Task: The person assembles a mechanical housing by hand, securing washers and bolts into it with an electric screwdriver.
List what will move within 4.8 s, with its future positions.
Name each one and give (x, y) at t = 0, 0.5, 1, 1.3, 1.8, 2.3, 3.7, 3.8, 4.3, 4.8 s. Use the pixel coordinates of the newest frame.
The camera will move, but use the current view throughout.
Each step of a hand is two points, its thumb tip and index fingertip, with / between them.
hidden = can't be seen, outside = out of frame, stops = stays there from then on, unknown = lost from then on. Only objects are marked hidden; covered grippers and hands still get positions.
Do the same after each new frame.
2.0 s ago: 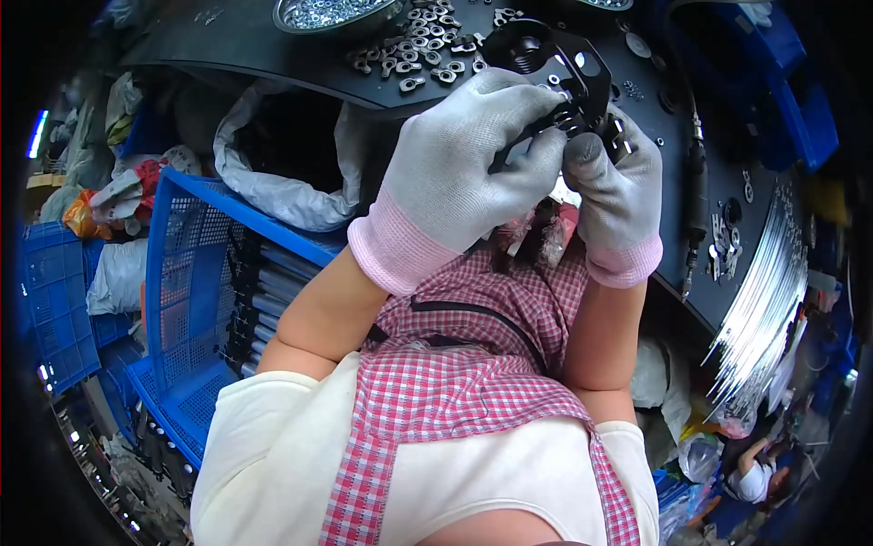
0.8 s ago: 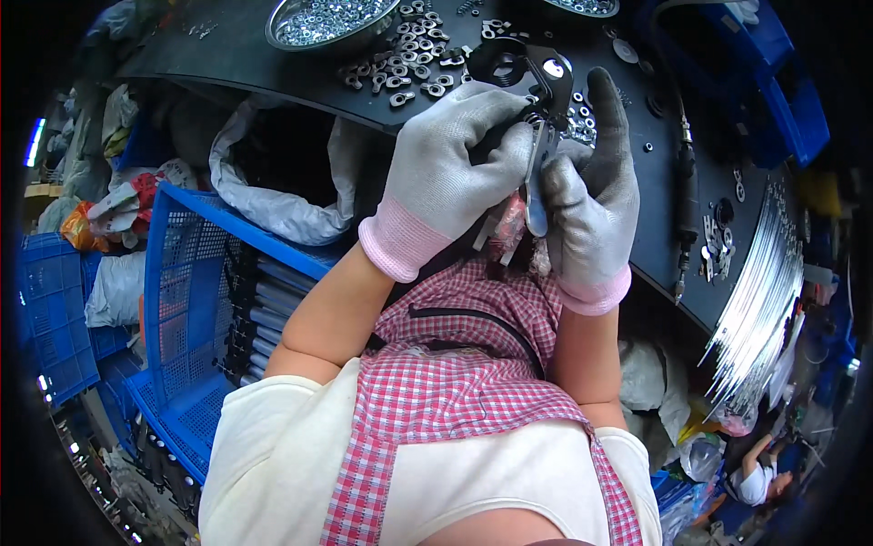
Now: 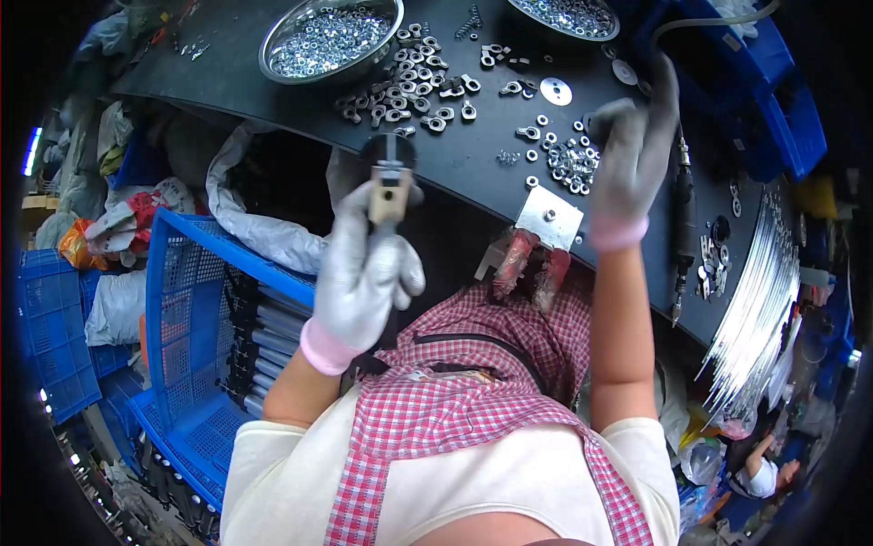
black caulking gun frame: (390, 161) (429, 136) (554, 164) (591, 174) (596, 174) (611, 191) (562, 215) (564, 216) (534, 214) (568, 209)
flat metal release lever: (389, 194) (433, 182) (542, 223) (554, 242) (570, 250) (571, 254) (549, 264) (550, 268) (520, 266) (452, 190)
left hand: (398, 236)/(395, 187) (423, 209)/(413, 132) (516, 241)/(561, 157) (528, 251)/(588, 169) (538, 258)/(604, 186) (552, 257)/(611, 188) (533, 273)/(565, 204) (536, 272)/(568, 202) (520, 284)/(533, 160) (327, 227)/(591, 162)
right hand: (596, 109)/(633, 64) (511, 115)/(513, 97) (565, 173)/(575, 155) (579, 193)/(603, 153) (587, 189)/(631, 131) (597, 201)/(632, 151) (731, 277)/(736, 279) (730, 276)/(735, 278) (763, 288)/(760, 288) (777, 297)/(778, 273)

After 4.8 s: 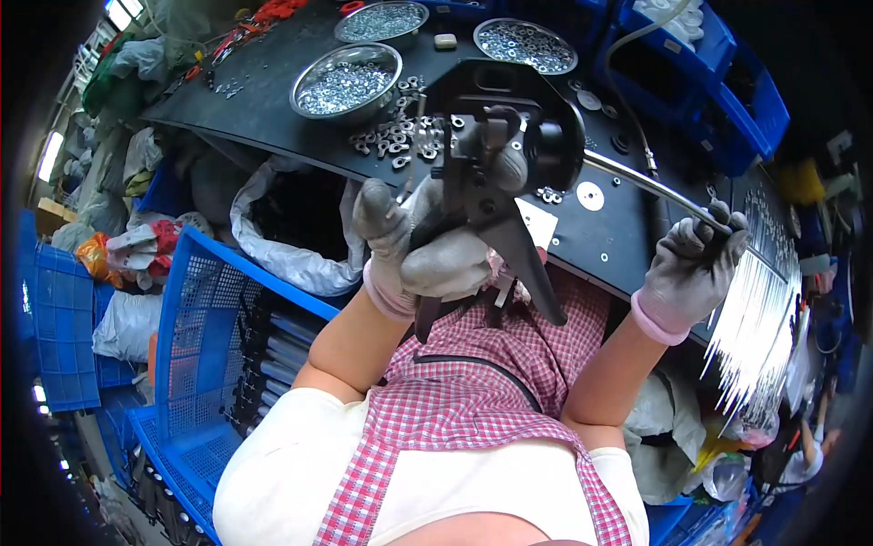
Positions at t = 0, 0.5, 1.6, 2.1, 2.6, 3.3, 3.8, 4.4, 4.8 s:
black caulking gun frame: (494, 157) (563, 182) (587, 201) (593, 216) (574, 206) (562, 253) (558, 280) (553, 301) (568, 330)
long steel rod: (655, 187) (672, 221) (667, 229) (659, 237) (654, 239) (637, 290) (621, 323) (613, 342) (544, 315)
flat metal release lever: (415, 150) (501, 183) (545, 199) (559, 211) (532, 202) (528, 241) (533, 263) (531, 286) (557, 319)
left hand: (336, 179)/(504, 125) (435, 198)/(570, 170) (525, 202)/(600, 205) (539, 205)/(600, 216) (499, 203)/(578, 208) (496, 233)/(572, 255) (507, 265)/(573, 275) (516, 284)/(565, 301) (547, 311)/(570, 340)
right hand: (747, 241)/(739, 218) (725, 242)/(716, 221) (714, 243)/(705, 232) (690, 236)/(677, 227) (704, 252)/(689, 230) (633, 300)/(628, 265) (618, 330)/(611, 293) (621, 357)/(606, 328) (593, 359)/(583, 324)

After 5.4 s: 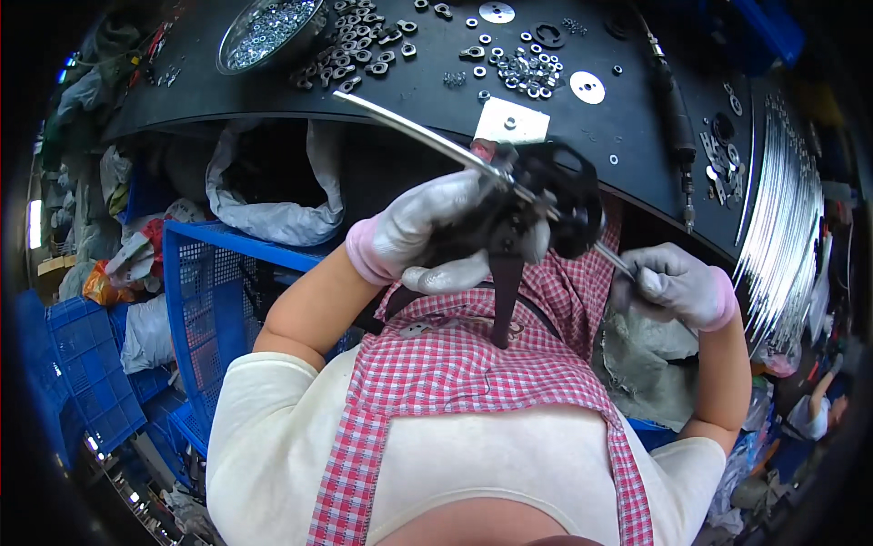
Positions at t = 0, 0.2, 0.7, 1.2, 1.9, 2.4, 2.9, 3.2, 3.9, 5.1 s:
black caulking gun frame: (535, 207) (567, 229) (488, 155) (549, 198) (572, 217) (572, 228) (755, 301) (721, 296) (504, 269) (511, 219)
long steel rod: (502, 179) (472, 181) (411, 130) (391, 158) (336, 135) (332, 154) (536, 87) (525, 115) (484, 227) hidden
flat metal release lever: (499, 177) (539, 214) (436, 139) (475, 170) (530, 217) (518, 228) (713, 259) hidden hidden hidden
left hand: (458, 191)/(551, 199) (527, 232)/(574, 230) (396, 148)/(507, 153) (483, 189)/(560, 212) (486, 243)/(574, 217) (475, 226)/(570, 237) (544, 353)/(572, 319) (515, 434)/(554, 402) (510, 273)/(495, 245) (512, 188)/(525, 166)
right hand: (644, 263)/(631, 288) (600, 273)/(606, 252) (636, 241)/(642, 229) (620, 236)/(626, 226) (644, 233)/(603, 215) (624, 247)/(594, 223) (800, 345)/(799, 307) unknown

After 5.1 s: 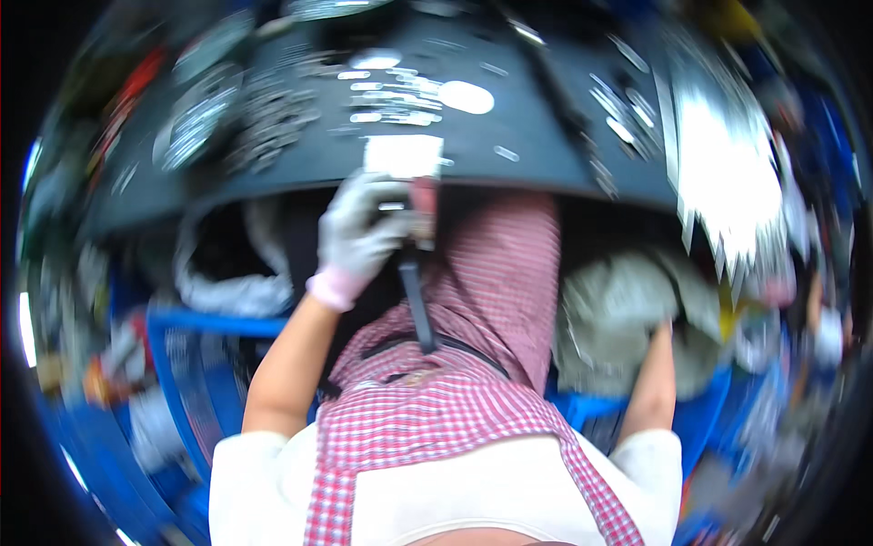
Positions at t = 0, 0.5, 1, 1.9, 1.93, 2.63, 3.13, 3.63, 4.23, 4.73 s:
black caulking gun frame: (409, 246) (392, 241) (392, 241) (392, 241) (392, 241) (388, 254) (392, 247) (405, 242) stops
long steel rod: hidden hidden hidden hidden hidden hidden (382, 216) (382, 216) (412, 214) (405, 214)
black threaded cup cap: hidden hidden hidden (452, 352) (445, 348) (479, 219) (501, 142) (512, 136) stops

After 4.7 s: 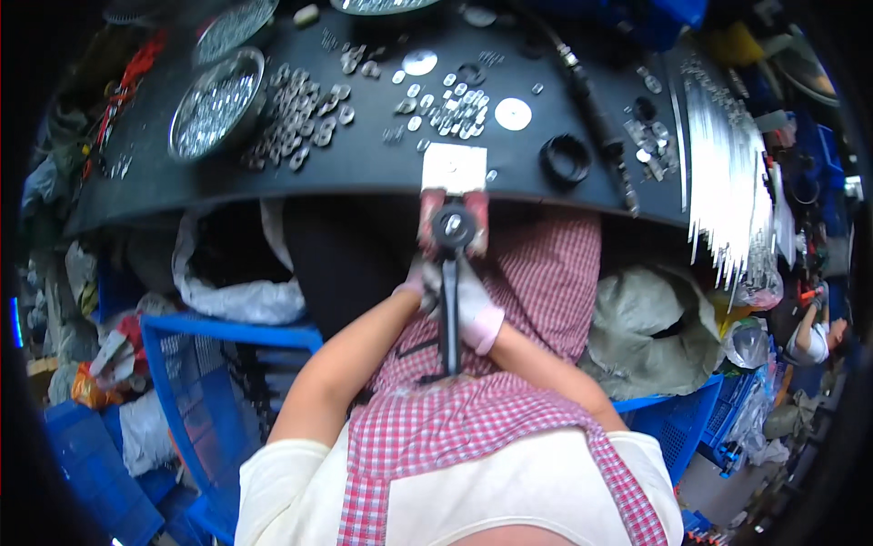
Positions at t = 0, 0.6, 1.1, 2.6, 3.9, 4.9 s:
black caulking gun frame: (452, 248) (449, 265) (453, 249) (448, 293) (462, 263) (461, 265)
black threaded cup cap: (565, 160) (565, 160) (565, 160) (448, 248) (462, 210) (460, 218)
black round washer: (532, 48) (529, 44) (467, 207) (452, 241) hidden hidden
black corded power screwdriver: (597, 123) (597, 123) (597, 123) (597, 123) (597, 123) (620, 103)
left hand: (447, 258)/(437, 252) (470, 270)/(435, 196) (484, 253)/(436, 175) (463, 271)/(436, 206) (479, 247)/(438, 184) (482, 257)/(437, 178)
right hand: (423, 274)/(429, 274) (531, 49)/(527, 32) (477, 196)/(451, 186) (632, 65)/(635, 56) (504, 249)/(472, 234) (613, 104)/(615, 109)

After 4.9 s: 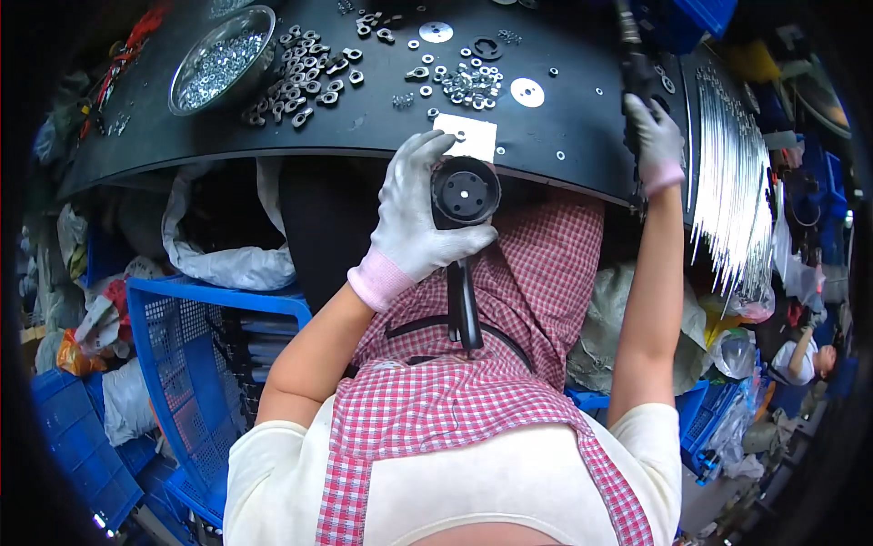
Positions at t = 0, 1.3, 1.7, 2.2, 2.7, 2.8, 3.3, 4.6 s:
black caulking gun frame: (462, 239) (468, 263) (469, 261) (468, 260) (464, 252) (463, 251) (461, 253) (454, 238)
black corded power screwdriver: (638, 96) (624, 227) (573, 97) (567, 111) (548, 84) (535, 87) (545, 99) (607, 112)
left hand: (486, 231)/(448, 145) (501, 235)/(463, 160) (503, 235)/(466, 158) (504, 229)/(460, 155) (498, 219)/(454, 154) (498, 219)/(453, 154) (501, 216)/(453, 153) (453, 217)/(470, 216)
right hand: (631, 96)/(631, 102) (634, 234)/(690, 160) (508, 110)/(565, 36) (501, 119)/(546, 39) (500, 95)/(503, 39) (495, 89)/(496, 38) (484, 101)/(479, 63) (446, 253)/(454, 212)

